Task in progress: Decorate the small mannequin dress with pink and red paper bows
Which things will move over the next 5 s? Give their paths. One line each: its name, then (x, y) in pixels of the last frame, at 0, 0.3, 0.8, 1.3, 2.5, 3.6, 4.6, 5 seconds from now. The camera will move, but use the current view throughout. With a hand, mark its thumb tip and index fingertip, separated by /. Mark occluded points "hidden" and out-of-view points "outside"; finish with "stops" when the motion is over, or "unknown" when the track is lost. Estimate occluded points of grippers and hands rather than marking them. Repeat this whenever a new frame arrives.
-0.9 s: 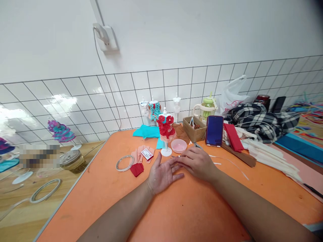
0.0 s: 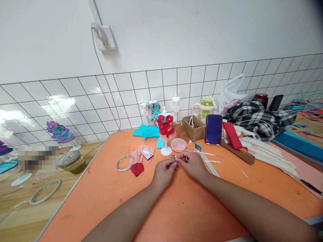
small pink paper strip: hidden hidden hidden hidden hidden (174, 141) (174, 158) (175, 160)
left hand: (177, 164)/(181, 162) (176, 163)/(178, 165) (175, 163)/(180, 163) (176, 165)/(179, 168) (169, 162)/(175, 162) (170, 167)/(175, 159) (175, 162)/(177, 162) (175, 163)/(177, 165)
right hand: (179, 159)/(178, 161) (178, 160)/(176, 162) (179, 163)/(175, 162) (179, 164)/(176, 166) (195, 121)/(194, 123) (178, 145)/(179, 141) (177, 158)/(174, 158) (177, 161)/(173, 161)

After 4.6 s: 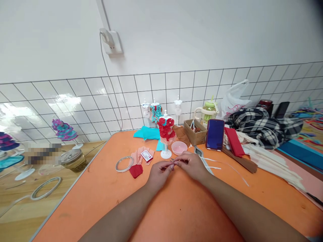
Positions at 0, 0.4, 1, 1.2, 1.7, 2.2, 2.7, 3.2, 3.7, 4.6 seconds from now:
small pink paper strip: (174, 162) (174, 164) (173, 163) (173, 163) (174, 163) (174, 163) (173, 166) (174, 164) (175, 169) (173, 162)
left hand: (174, 166)/(176, 166) (174, 167)/(176, 169) (173, 167)/(174, 167) (173, 166)/(174, 167) (175, 168)/(176, 170) (173, 168)/(175, 170) (173, 170)/(174, 173) (173, 167)/(174, 169) (176, 171)/(174, 173) (172, 164)/(176, 164)
right hand: (176, 162)/(173, 162) (176, 165)/(172, 164) (175, 164)/(172, 160) (175, 165)/(172, 162) (175, 165)/(175, 165) (177, 160)/(175, 160) (173, 168)/(172, 168) (175, 164)/(173, 165) (175, 170)/(175, 170) (177, 163)/(173, 157)

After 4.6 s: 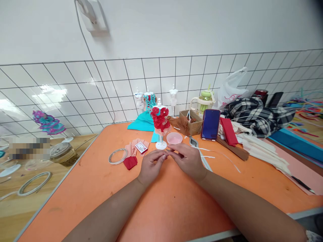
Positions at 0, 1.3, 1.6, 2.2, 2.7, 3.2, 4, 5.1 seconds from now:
small pink paper strip: (167, 153) (169, 153) (169, 153) (170, 154) (168, 153) (167, 154) (167, 154) (157, 118)
left hand: (166, 156)/(170, 156) (169, 161)/(172, 151) (168, 161)/(171, 153) (169, 162)/(172, 153) (166, 154)/(170, 154) (168, 155)/(169, 155) (166, 155)/(170, 152) (166, 163)/(165, 151)
right hand: (171, 154)/(167, 149) (172, 152)/(170, 144) (172, 152)/(168, 152) (172, 151)/(171, 153) (172, 150)/(171, 151) (170, 154)/(169, 155) (169, 154)/(169, 155) (160, 116)/(159, 118)

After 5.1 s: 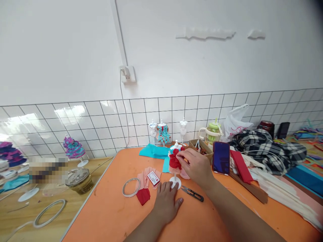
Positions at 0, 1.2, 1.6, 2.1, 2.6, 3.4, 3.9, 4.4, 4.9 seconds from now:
small mannequin with red and pink dress: (176, 163) (176, 165) (176, 165) (176, 165) (176, 165) (176, 165) (175, 165) (172, 158) (171, 154)
left hand: (182, 199)/(180, 185) (182, 201)/(179, 185) (182, 201)/(179, 185) (182, 201)/(179, 185) (182, 201)/(179, 185) (183, 202)/(179, 185) (182, 200)/(178, 185) (178, 192)/(174, 178) (177, 190)/(173, 175)
right hand: (181, 156)/(178, 156) (179, 153)/(179, 153) (179, 153)/(179, 153) (180, 153)/(179, 153) (180, 154)/(180, 154) (178, 153)/(177, 153) (180, 154)/(178, 151) (210, 167)/(208, 166) unknown

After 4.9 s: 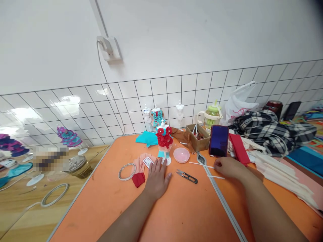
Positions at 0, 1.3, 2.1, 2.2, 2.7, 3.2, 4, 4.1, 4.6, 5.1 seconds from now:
thin white tape strip: hidden (212, 176) (205, 174) (205, 176) (198, 168) (199, 166) (208, 181) (211, 185) stops
small pink paper strip: hidden hidden hidden hidden hidden hidden hidden hidden (179, 170) (174, 177)
left hand: (170, 174)/(167, 160) (176, 185)/(180, 176) (175, 182)/(178, 185) (175, 181)/(178, 183) (171, 176)/(173, 166) (175, 183)/(179, 172) (167, 173)/(175, 170) (167, 172)/(175, 170) (176, 177)/(177, 180) (174, 181)/(177, 184)

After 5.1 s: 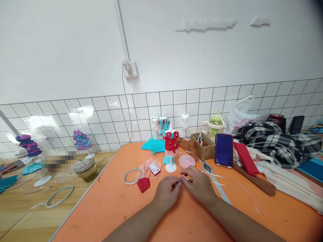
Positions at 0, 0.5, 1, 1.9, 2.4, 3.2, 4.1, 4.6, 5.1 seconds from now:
left hand: (181, 183)/(184, 187) (180, 183)/(183, 188) (181, 179)/(185, 180) (178, 179)/(179, 180) (179, 179)/(180, 182) (179, 180)/(179, 183) (179, 179)/(178, 182) (179, 182)/(179, 185) (180, 182)/(179, 185)
right hand: (182, 177)/(182, 178) (185, 179)/(183, 184) (186, 173)/(184, 174) (183, 180)/(180, 179) (184, 179)/(181, 179) (183, 180)/(181, 180) (185, 178)/(182, 177) (185, 182)/(183, 181) (185, 182)/(183, 182)

